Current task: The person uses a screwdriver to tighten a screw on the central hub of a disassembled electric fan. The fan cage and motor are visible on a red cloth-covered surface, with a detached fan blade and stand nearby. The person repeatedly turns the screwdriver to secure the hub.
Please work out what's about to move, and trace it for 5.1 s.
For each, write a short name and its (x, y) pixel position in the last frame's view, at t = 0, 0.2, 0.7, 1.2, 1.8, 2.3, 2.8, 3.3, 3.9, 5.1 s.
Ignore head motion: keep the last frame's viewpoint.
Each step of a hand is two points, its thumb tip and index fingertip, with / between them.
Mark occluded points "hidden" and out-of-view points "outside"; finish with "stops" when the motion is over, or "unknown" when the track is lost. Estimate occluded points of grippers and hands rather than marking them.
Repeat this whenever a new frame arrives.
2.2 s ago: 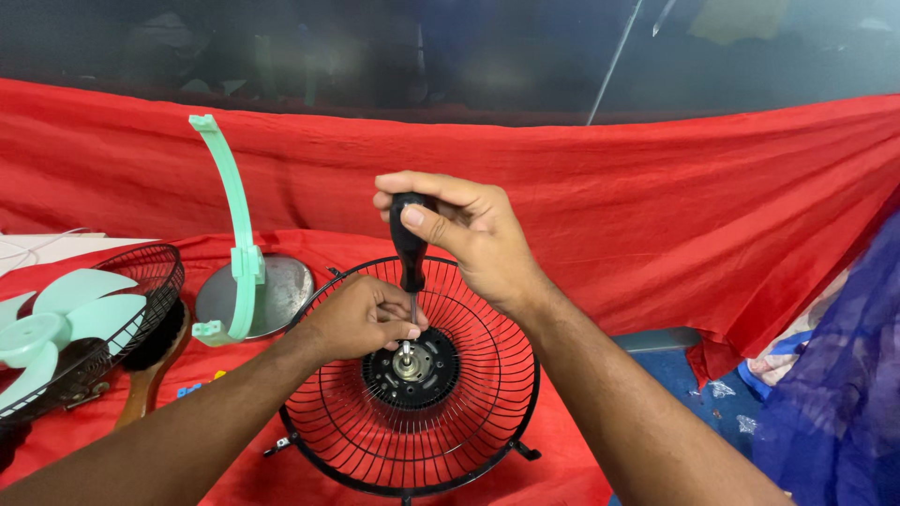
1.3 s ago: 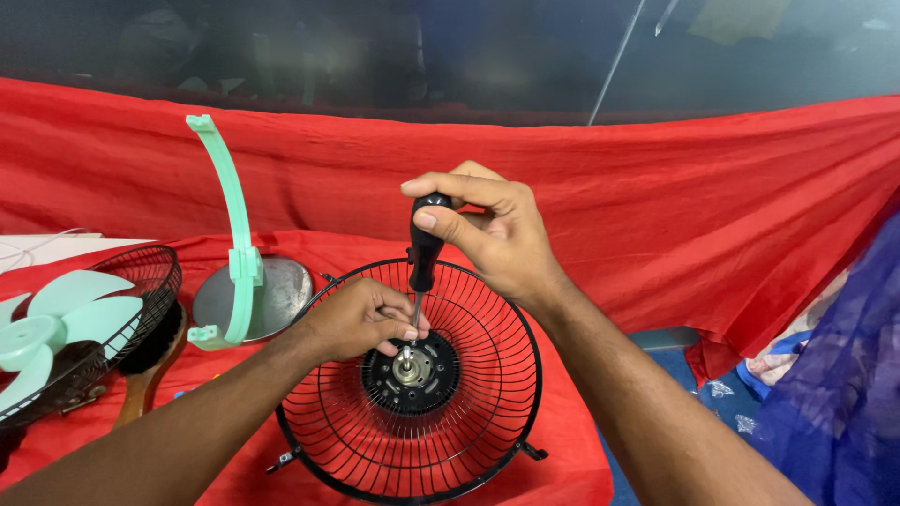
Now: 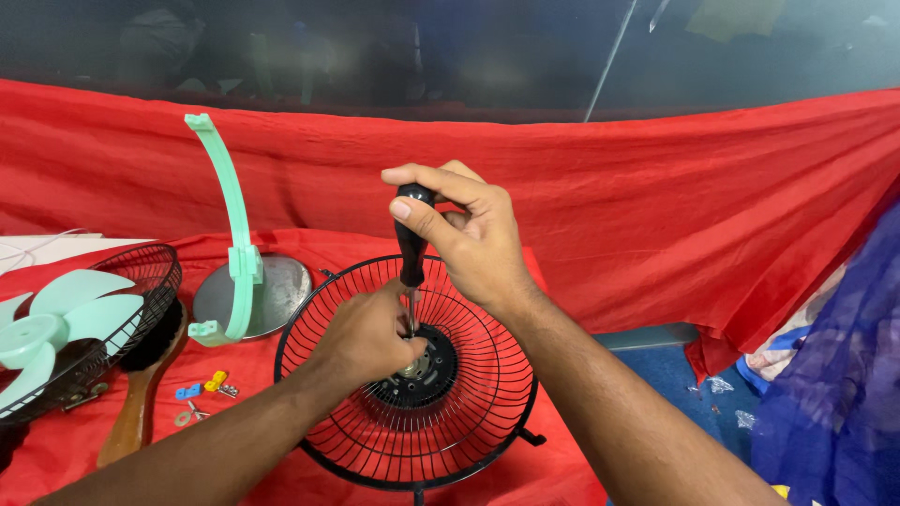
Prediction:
black-handled screwdriver: (412, 253) (407, 253) (406, 258) (409, 255) (401, 255) (405, 254) (399, 262) (400, 262) (397, 263) (374, 267)
left hand: (418, 345)/(409, 300) (413, 354)/(384, 342) (404, 351)/(386, 333) (415, 359)/(381, 341) (414, 354)/(403, 325) (412, 342)/(407, 334) (417, 344)/(408, 338) (415, 340)/(408, 336) (418, 341)/(401, 342) (414, 348)/(406, 336)
right hand: (396, 209)/(389, 177) (384, 213)/(378, 178) (379, 218)/(373, 182) (388, 215)/(380, 178) (363, 228)/(370, 176) (368, 222)/(375, 171) (367, 244)/(365, 191) (368, 232)/(356, 189) (355, 232)/(360, 193) (342, 248)/(317, 204)

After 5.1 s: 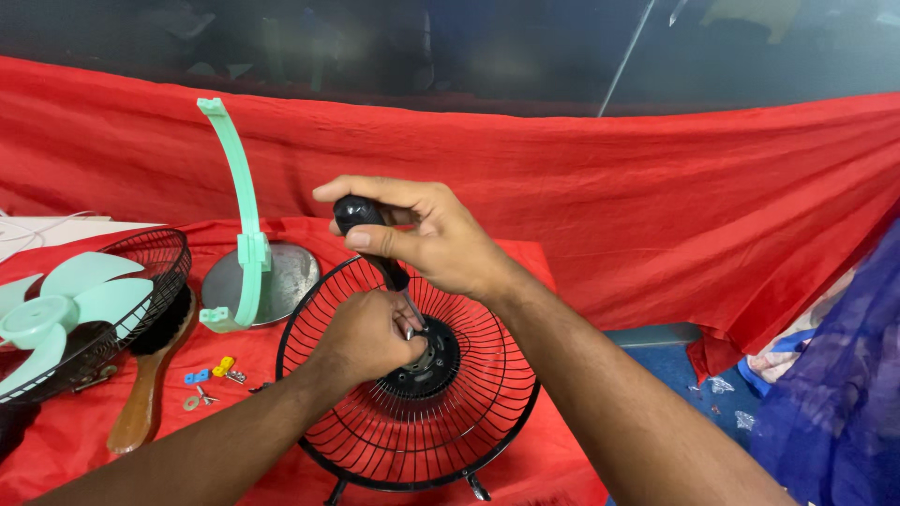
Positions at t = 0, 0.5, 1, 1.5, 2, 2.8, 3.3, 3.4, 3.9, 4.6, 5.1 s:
black-handled screwdriver: (382, 260) (421, 245) (418, 254) (421, 244) (412, 256) (432, 240) (398, 256) (394, 260) (395, 263) (401, 262) (411, 267)
left hand: (420, 342)/(412, 330) (420, 360)/(410, 335) (417, 366)/(409, 337) (418, 368)/(409, 339) (420, 369)/(413, 339) (406, 291)/(420, 273) (409, 341)/(412, 335) (411, 343)/(407, 333) (413, 346)/(417, 331) (421, 346)/(409, 336) (418, 343)/(422, 333)
right hand: (350, 240)/(325, 196) (413, 172)/(395, 166) (416, 175)/(395, 186) (431, 165)/(398, 174) (412, 179)/(375, 206) (414, 188)/(420, 166) (349, 226)/(354, 177) (348, 232)/(344, 182) (376, 227)/(351, 193) (354, 237)/(358, 190) (411, 237)/(382, 205)

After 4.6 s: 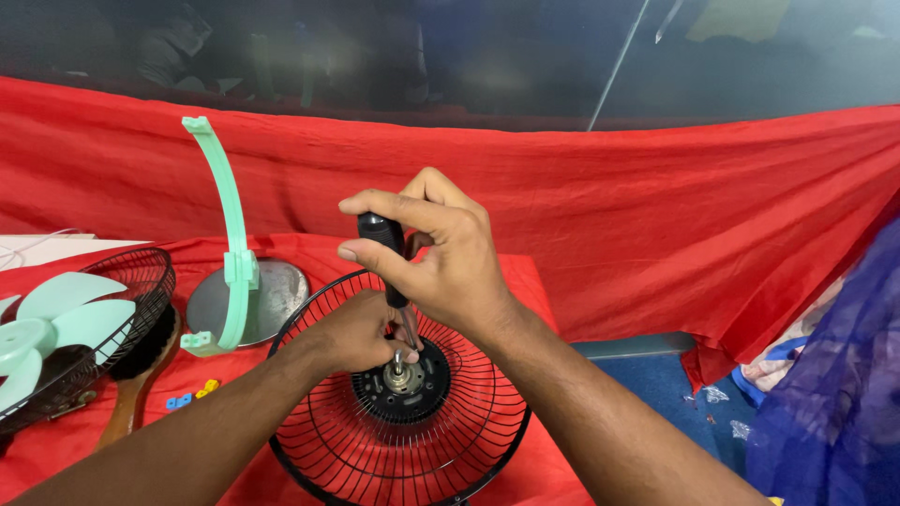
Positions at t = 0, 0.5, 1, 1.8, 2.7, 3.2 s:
black-handled screwdriver: (394, 278) (404, 283) (406, 271) (409, 267) (394, 274) (396, 276)
right hand: (346, 253)/(349, 206) (403, 252)/(374, 220) (370, 226)/(376, 194) (411, 205)/(389, 193) (365, 224)/(355, 202) (365, 243)/(356, 210)

